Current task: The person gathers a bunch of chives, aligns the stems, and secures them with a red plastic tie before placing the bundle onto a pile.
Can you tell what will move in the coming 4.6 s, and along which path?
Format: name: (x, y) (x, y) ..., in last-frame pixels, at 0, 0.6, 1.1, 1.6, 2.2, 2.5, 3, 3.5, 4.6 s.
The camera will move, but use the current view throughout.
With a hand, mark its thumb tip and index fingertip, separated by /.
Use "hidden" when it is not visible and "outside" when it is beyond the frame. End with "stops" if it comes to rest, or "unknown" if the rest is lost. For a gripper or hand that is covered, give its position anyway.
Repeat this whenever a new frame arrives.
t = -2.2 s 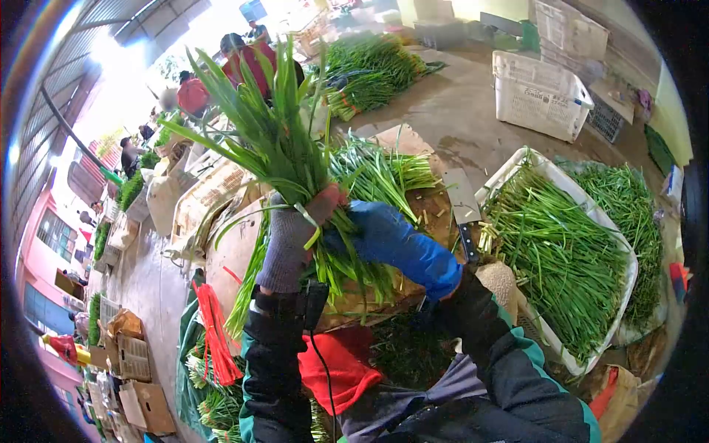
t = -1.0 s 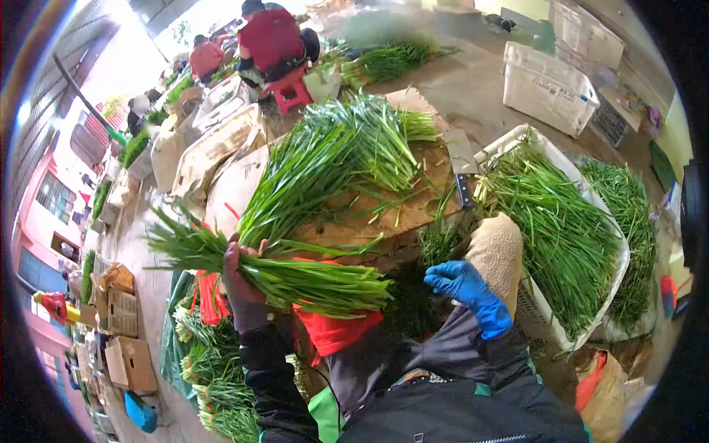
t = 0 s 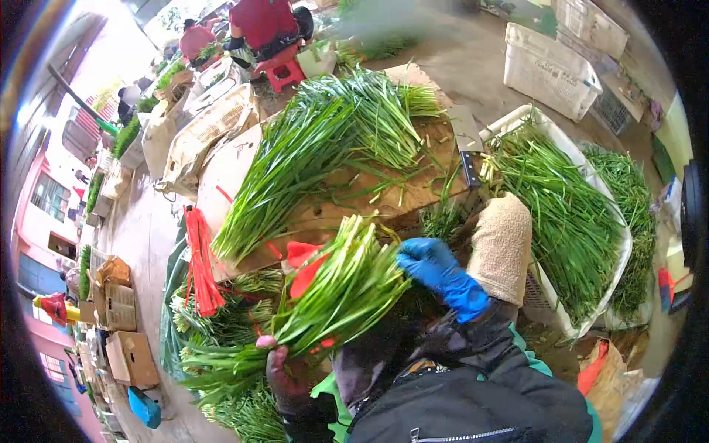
left hand: (287, 349)/(278, 334) (267, 352)/(253, 341) (268, 349)/(260, 335) (269, 344)/(262, 330) (273, 345)/(263, 333) (284, 344)/(270, 334) (266, 353)/(255, 339) (261, 344)/(255, 331) (259, 339)/(254, 323)
right hand: (398, 257)/(400, 255) (483, 209)/(482, 206) (393, 282)/(390, 264) (422, 292)/(423, 291) (400, 274)/(397, 247) (322, 331)/(318, 323) (443, 273)/(451, 252) (399, 239)/(402, 243) (399, 244)/(399, 242)

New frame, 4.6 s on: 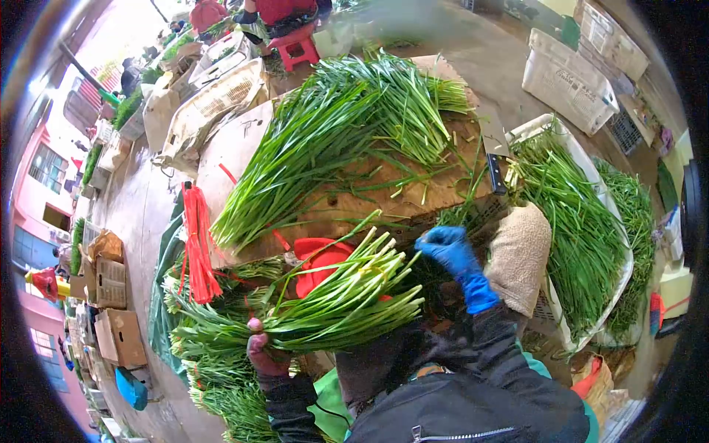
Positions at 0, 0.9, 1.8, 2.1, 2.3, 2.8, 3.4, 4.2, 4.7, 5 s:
bunch of green chives: (312, 318) (304, 332) (298, 342) (297, 345) (301, 345) (301, 347) (300, 346) (301, 343) (297, 344) (289, 347)
left hand: (263, 339)/(257, 322) (266, 354)/(259, 338) (259, 365)/(253, 348) (259, 367)/(253, 353) (261, 365)/(252, 351) (260, 366)/(254, 352) (259, 363)/(254, 346) (256, 354)/(255, 336) (252, 352)/(255, 336) (250, 358)/(252, 340)
right hand: (420, 245)/(421, 243) (416, 253)/(425, 251) (369, 257)/(369, 262) (453, 228)/(452, 234) (447, 262)/(455, 254) (443, 257)/(450, 252) (391, 255)/(394, 257) (407, 253)/(414, 254) (419, 233)/(409, 196) (352, 247)/(355, 241)

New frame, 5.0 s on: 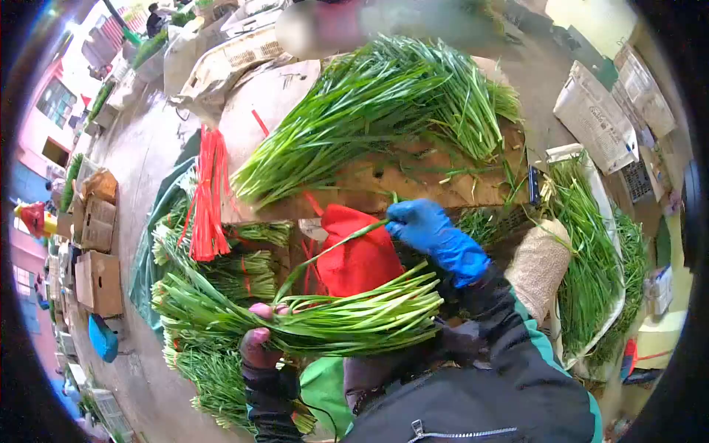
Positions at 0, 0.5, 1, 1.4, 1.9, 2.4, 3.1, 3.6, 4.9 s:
bunch of green chives: (310, 324) (320, 322) (310, 326) (317, 321) (313, 317) (310, 318) (298, 311) (308, 311) (322, 312)
left hand: (262, 333)/(265, 311) (264, 332)/(266, 316) (257, 335)/(257, 314) (262, 329)/(260, 310) (258, 326)/(254, 310) (252, 327)/(249, 311) (240, 328)/(239, 309) (247, 337)/(243, 320) (261, 330)/(259, 312)
right hand: (398, 223)/(401, 218) (454, 266)/(450, 253) (516, 236)/(520, 235) (414, 281)/(405, 273) (435, 268)/(429, 261) (498, 234)/(499, 231) (484, 254)/(489, 246) (389, 264)/(393, 266) (462, 237)/(459, 245)

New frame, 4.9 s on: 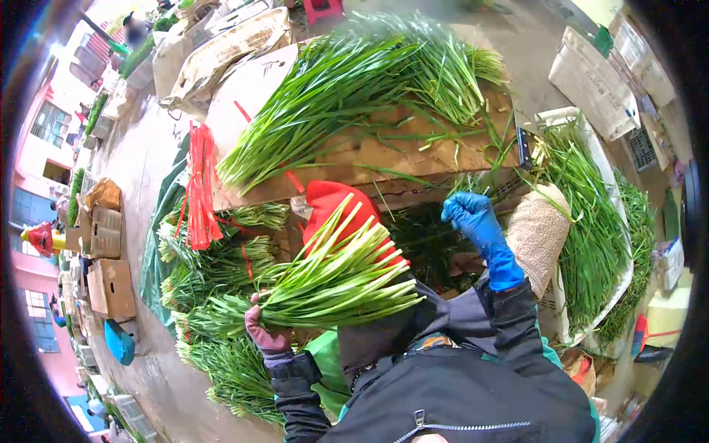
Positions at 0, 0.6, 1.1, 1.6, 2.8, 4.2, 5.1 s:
left hand: (254, 311)/(252, 293) (258, 305)/(255, 289) (263, 303)/(262, 289) (262, 303)/(261, 287) (264, 319)/(263, 301) (267, 314)/(269, 302) (269, 315)/(273, 301)
right hand: (444, 205)/(443, 214) (383, 253)/(377, 245) (384, 250)/(380, 243) (427, 227)/(421, 228) (426, 219)/(422, 221) (419, 292)/(415, 271) (424, 287)/(417, 281)

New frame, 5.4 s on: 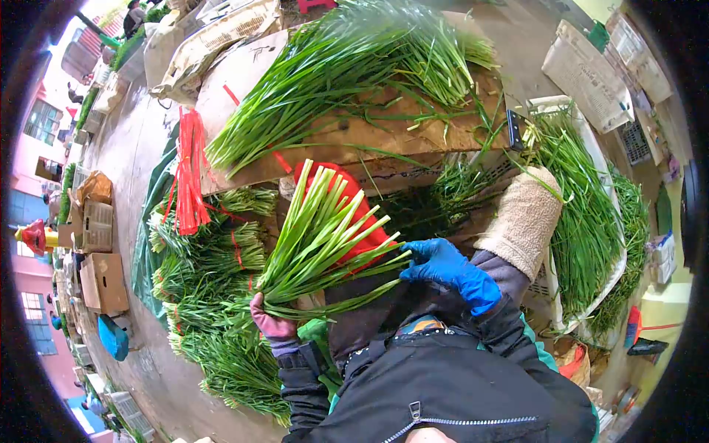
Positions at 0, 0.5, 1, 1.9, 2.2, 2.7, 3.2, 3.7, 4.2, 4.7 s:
bunch of green chives: (305, 262) (306, 262) (306, 263) (306, 261) (301, 263) (289, 266) (297, 262) (296, 267) (292, 285) (296, 288)
left hand: (257, 296)/(261, 283) (258, 297)/(261, 284) (259, 297)/(262, 284) (260, 296)/(263, 282) (256, 300)/(254, 286) (249, 306)/(242, 290) (253, 302)/(249, 287) (254, 300)/(250, 280) (263, 307)/(250, 290) (275, 315)/(255, 294)
right hand: (404, 277)/(394, 254) (402, 265)/(401, 263) (392, 252)/(392, 248) (515, 190)/(518, 189) (432, 224)/(431, 218) (374, 244)/(376, 246) (379, 209)/(375, 198) (386, 207)/(380, 199) (370, 227)/(371, 220) (364, 238)/(369, 231)

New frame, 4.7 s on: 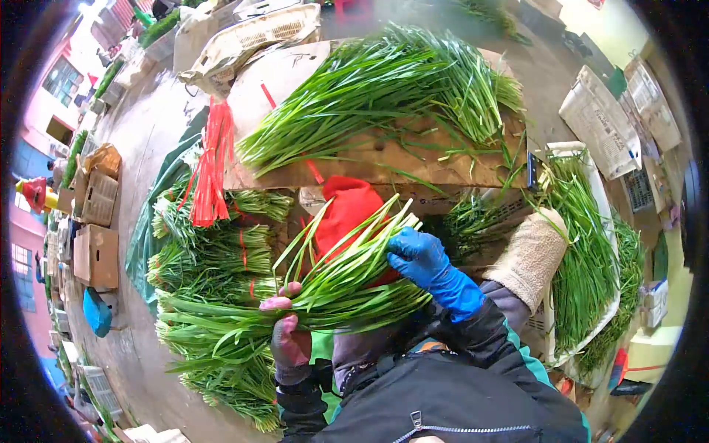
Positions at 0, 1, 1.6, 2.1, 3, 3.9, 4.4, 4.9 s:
bunch of green chives: (319, 297) (321, 293) (322, 297) (326, 291) (326, 292) (328, 291) (325, 270) (334, 259)
left hand: (293, 321)/(276, 298) (288, 315)/(279, 295) (291, 317)/(282, 293) (288, 302)/(290, 286) (297, 301)/(300, 284) (297, 300)/(300, 283) (276, 294)/(276, 273) (284, 283)/(287, 264)
right hand: (390, 256)/(396, 251) (407, 253)/(408, 247) (400, 261)/(405, 259) (373, 231)/(378, 227) (351, 280)/(355, 280) (382, 242)/(385, 236) (435, 245)/(433, 249) (420, 233)/(415, 224)

